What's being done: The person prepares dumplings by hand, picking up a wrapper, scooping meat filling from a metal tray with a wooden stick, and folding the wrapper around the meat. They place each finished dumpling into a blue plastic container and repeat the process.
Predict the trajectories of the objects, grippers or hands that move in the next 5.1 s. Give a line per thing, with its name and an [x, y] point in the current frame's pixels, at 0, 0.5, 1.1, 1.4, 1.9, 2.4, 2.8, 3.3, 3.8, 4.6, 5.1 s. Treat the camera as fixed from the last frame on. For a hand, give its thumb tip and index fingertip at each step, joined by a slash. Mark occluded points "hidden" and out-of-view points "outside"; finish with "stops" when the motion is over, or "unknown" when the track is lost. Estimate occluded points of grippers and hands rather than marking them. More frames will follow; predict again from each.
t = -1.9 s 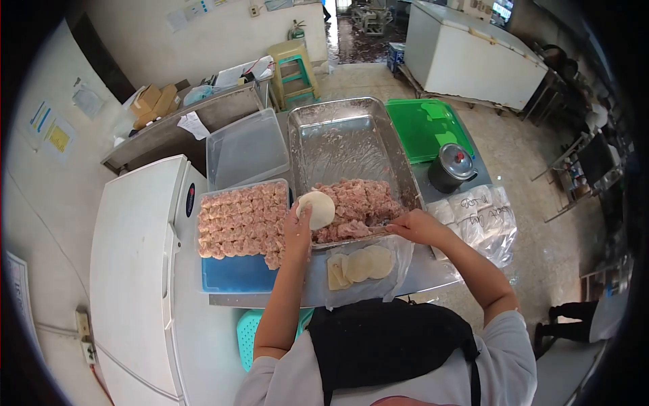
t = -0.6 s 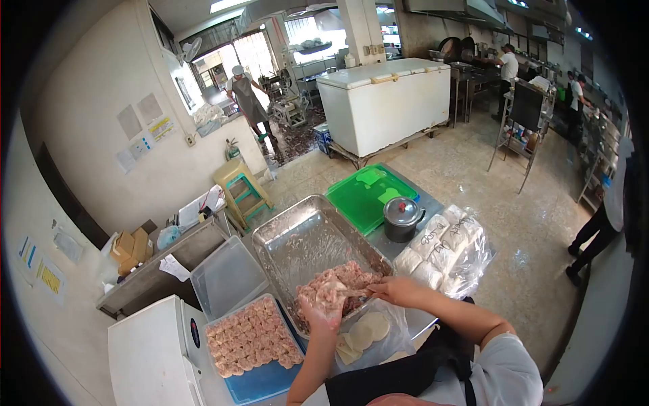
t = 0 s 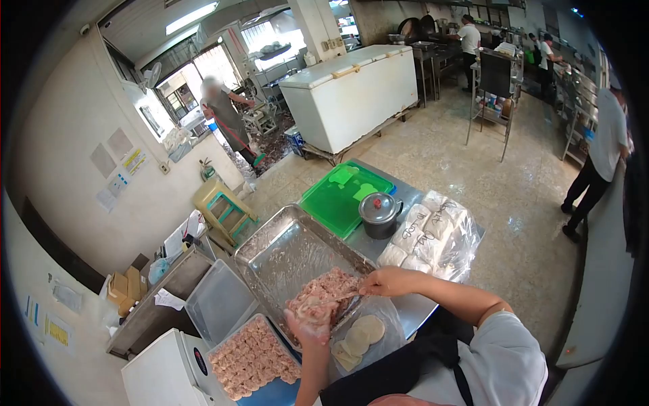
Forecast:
wooden stick: [346, 295] [348, 284] [347, 308] [333, 307] [337, 318] [353, 292] [336, 303] [313, 318] [321, 284] [319, 283] [296, 329]
round dumpling wrapper: [311, 317] [301, 312] [314, 317] [306, 311] [310, 318] [298, 319] [305, 320] [283, 332] [269, 391] [270, 386] [275, 383]
left hand: [283, 310]/[302, 295] [276, 302]/[293, 290] [326, 319]/[321, 308] [315, 313]/[310, 307] [328, 324]/[319, 310] [319, 322]/[306, 308] [319, 324]/[310, 311] [299, 336]/[285, 326] [279, 393]/[256, 388] [273, 388]/[251, 379] [324, 355]/[311, 342]
right hand: [366, 295]/[367, 293] [364, 289]/[360, 284] [369, 306]/[362, 303] [365, 301]/[354, 293] [364, 312]/[354, 309] [369, 289]/[366, 285] [356, 305]/[349, 299] [343, 310]/[336, 304] [342, 291]/[337, 290] [341, 293]/[338, 294] [320, 323]/[322, 319]

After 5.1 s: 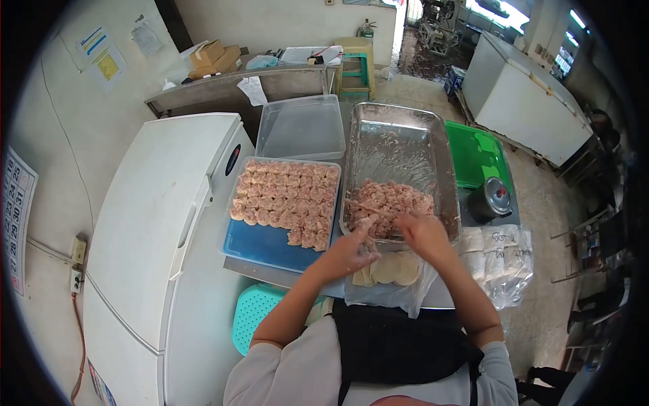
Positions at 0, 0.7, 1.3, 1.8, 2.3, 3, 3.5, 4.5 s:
wooden stick: [373, 210] [386, 217] [393, 219] [420, 206] [409, 212] [418, 223] [402, 229] [411, 224]
round dumpling wrapper: hidden hidden [383, 263] [387, 240] [393, 207] [368, 199] [377, 215] [377, 216]
left hand: [371, 256]/[373, 234] [389, 267]/[392, 260] [385, 257]/[386, 251] [383, 226]/[388, 225] [365, 187]/[393, 185] [358, 183]/[374, 176] [390, 234]/[392, 213] [387, 230]/[384, 209]
right hand: [399, 227]/[402, 225] [408, 224]/[414, 225] [398, 232]/[408, 234] [432, 213]/[426, 226] [419, 229]/[418, 222] [431, 226]/[430, 217] [423, 245]/[419, 234] [436, 240]/[435, 230]

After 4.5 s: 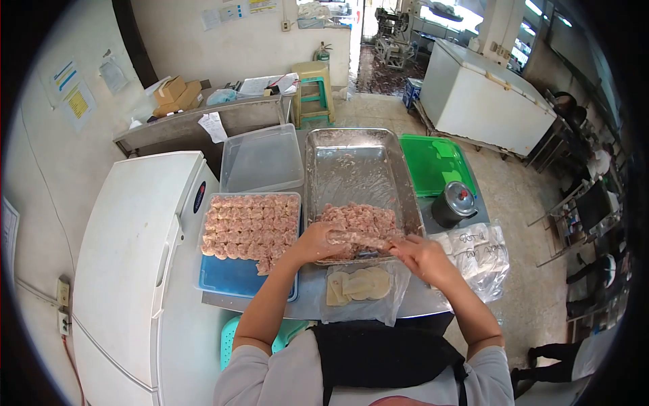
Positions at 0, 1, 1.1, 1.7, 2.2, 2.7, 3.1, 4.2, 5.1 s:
wooden stick: [369, 242] [369, 218] [370, 219] [360, 243] [352, 252] [348, 256] [378, 224] [374, 235] [366, 236]
round dumpling wrapper: [337, 238] [247, 270] [252, 269] stops
round dumpling wrapper: hidden hidden hidden hidden [353, 283] [337, 283] [335, 237] [322, 229] [339, 227]
left hand: [347, 250]/[343, 231] [254, 278]/[236, 260] [260, 277]/[242, 259] [340, 291]/[341, 280] [354, 285]/[352, 276] [326, 277]/[335, 272] [317, 220]/[335, 210] [297, 208]/[329, 205] [349, 241]/[348, 214]
right hand: [396, 253]/[393, 244] [383, 236]/[378, 239] [383, 236]/[377, 239] [377, 244]/[381, 242] [370, 255]/[379, 254] [362, 258]/[368, 256] [391, 236]/[387, 242] [390, 242]/[386, 229] [390, 248]/[386, 237]

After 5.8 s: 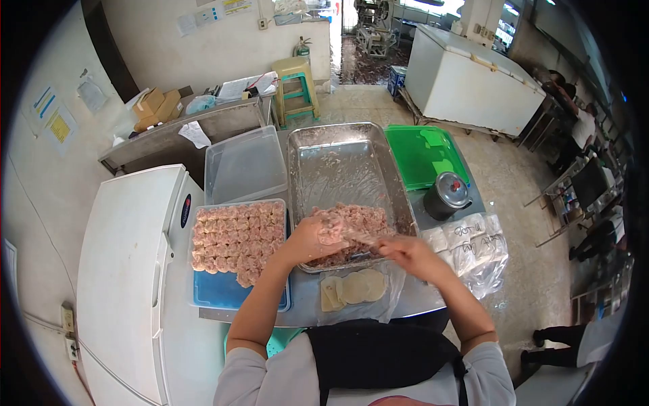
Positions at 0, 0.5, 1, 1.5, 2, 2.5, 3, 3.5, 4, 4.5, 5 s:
wooden stick: [363, 239] [375, 236] [365, 237] [365, 249] [363, 246] [366, 222] [366, 222] [336, 240] [328, 259] [333, 258] [377, 225]
round dumpling wrapper: [331, 230] [323, 227] [325, 233] [332, 245] [325, 249] [216, 281] [232, 277] stops
round dumpling wrapper: hidden hidden hidden hidden hidden hidden hidden hidden [345, 292] [337, 286] [333, 244]
left hand: [343, 248]/[336, 224] [336, 242]/[329, 215] [339, 246]/[331, 236] [346, 264]/[344, 236] [341, 263]/[334, 238] [230, 285]/[213, 270] [242, 282]/[223, 265] [338, 302]/[336, 288] [342, 290]/[341, 283] [339, 285]/[336, 275] [326, 241]/[330, 236]
right hand: [388, 252]/[383, 241] [392, 245]/[390, 236] [388, 253]/[385, 243] [396, 264]/[390, 253] [395, 259]/[392, 248] [375, 240]/[372, 242] [378, 238]/[374, 239] [358, 245]/[363, 243] [347, 259]/[353, 257] [347, 258]/[354, 257] [390, 236]/[384, 245]

